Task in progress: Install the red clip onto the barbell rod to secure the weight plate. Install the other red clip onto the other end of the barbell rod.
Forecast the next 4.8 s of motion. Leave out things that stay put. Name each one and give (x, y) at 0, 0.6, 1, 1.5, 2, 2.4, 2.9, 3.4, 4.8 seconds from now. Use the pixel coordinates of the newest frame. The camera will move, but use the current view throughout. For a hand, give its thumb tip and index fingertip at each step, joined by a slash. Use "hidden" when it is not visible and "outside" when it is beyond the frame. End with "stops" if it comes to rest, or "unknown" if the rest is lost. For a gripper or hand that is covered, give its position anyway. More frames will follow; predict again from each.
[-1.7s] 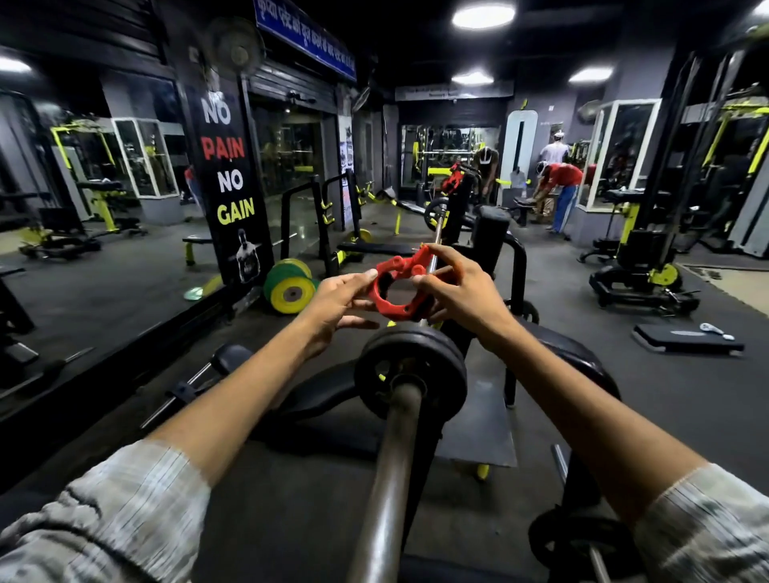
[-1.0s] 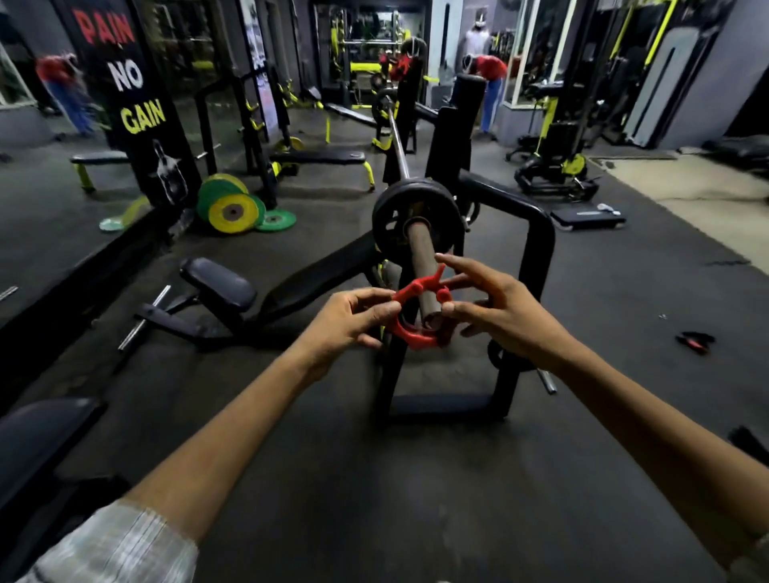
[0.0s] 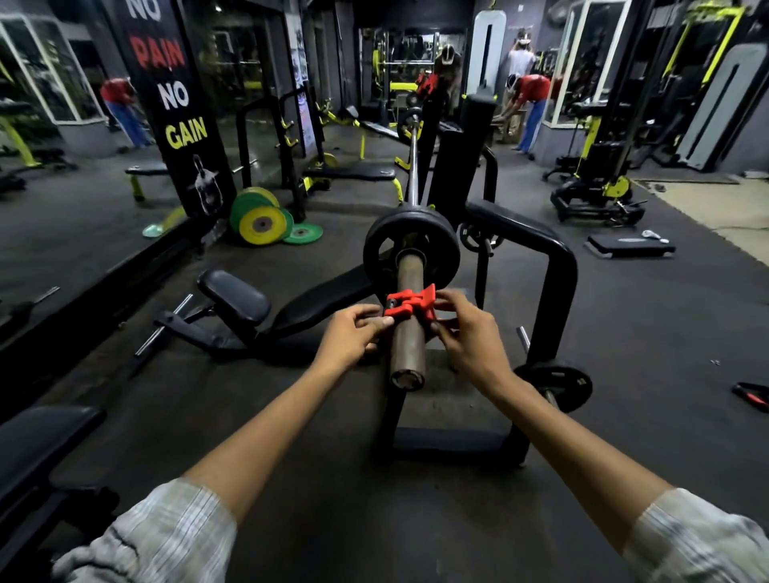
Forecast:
red barbell clip: (411, 304) (411, 254) (406, 253) (404, 251) (408, 254) (427, 252) hidden hidden hidden
left hand: (389, 322)/(382, 311) (395, 271)/(393, 273) (397, 243)/(392, 266) (395, 254)/(392, 265) (399, 249)/(387, 246) (524, 284)/(518, 241) (763, 381)/(748, 335) (763, 343)/(748, 314) (594, 187)/(581, 182)
right hand: (431, 323)/(430, 294) (430, 274)/(424, 261) (429, 277)/(433, 231) (420, 271)/(407, 242) (433, 274)/(423, 238) (540, 304)/(549, 272) outside outside (604, 182)/(598, 179)

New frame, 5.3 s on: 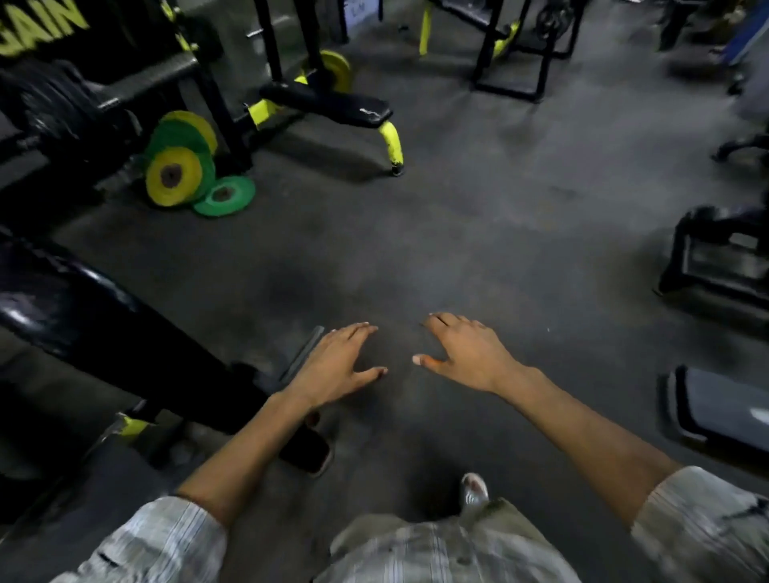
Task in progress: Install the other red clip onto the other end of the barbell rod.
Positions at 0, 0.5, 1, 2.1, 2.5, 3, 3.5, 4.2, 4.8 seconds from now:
red barbell clip: hidden hidden hidden outside outside outside (25, 40) (200, 54) (205, 81)
left hand: (385, 369)/(373, 325) (339, 243)/(315, 224) (251, 202)/(216, 197) outside outside outside outside (222, 22)/(190, 0) (217, 41)/(191, 26)
right hand: (414, 360)/(426, 326) (352, 223)/(347, 204) (261, 185)/(239, 175) outside outside outside outside (212, 5)/outside (206, 45)/(193, 31)

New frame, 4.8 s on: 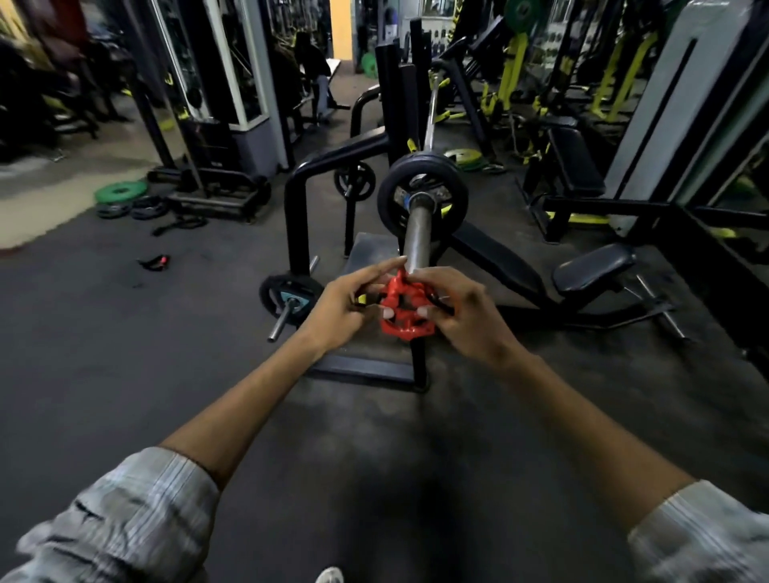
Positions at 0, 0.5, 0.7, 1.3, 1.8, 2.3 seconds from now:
red barbell clip: (406, 308) (414, 249) (418, 223) (421, 203) stops
left hand: (398, 312)/(400, 257) (397, 261)/(405, 216) (404, 230)/(405, 207) (406, 213)/(409, 197) (408, 205)/(417, 189) (409, 204)/(414, 190)
right hand: (423, 312)/(413, 274) (439, 259)/(427, 234) (442, 235)/(430, 214) (436, 211)/(432, 193) (437, 181)/(438, 200) (442, 189)/(432, 218)

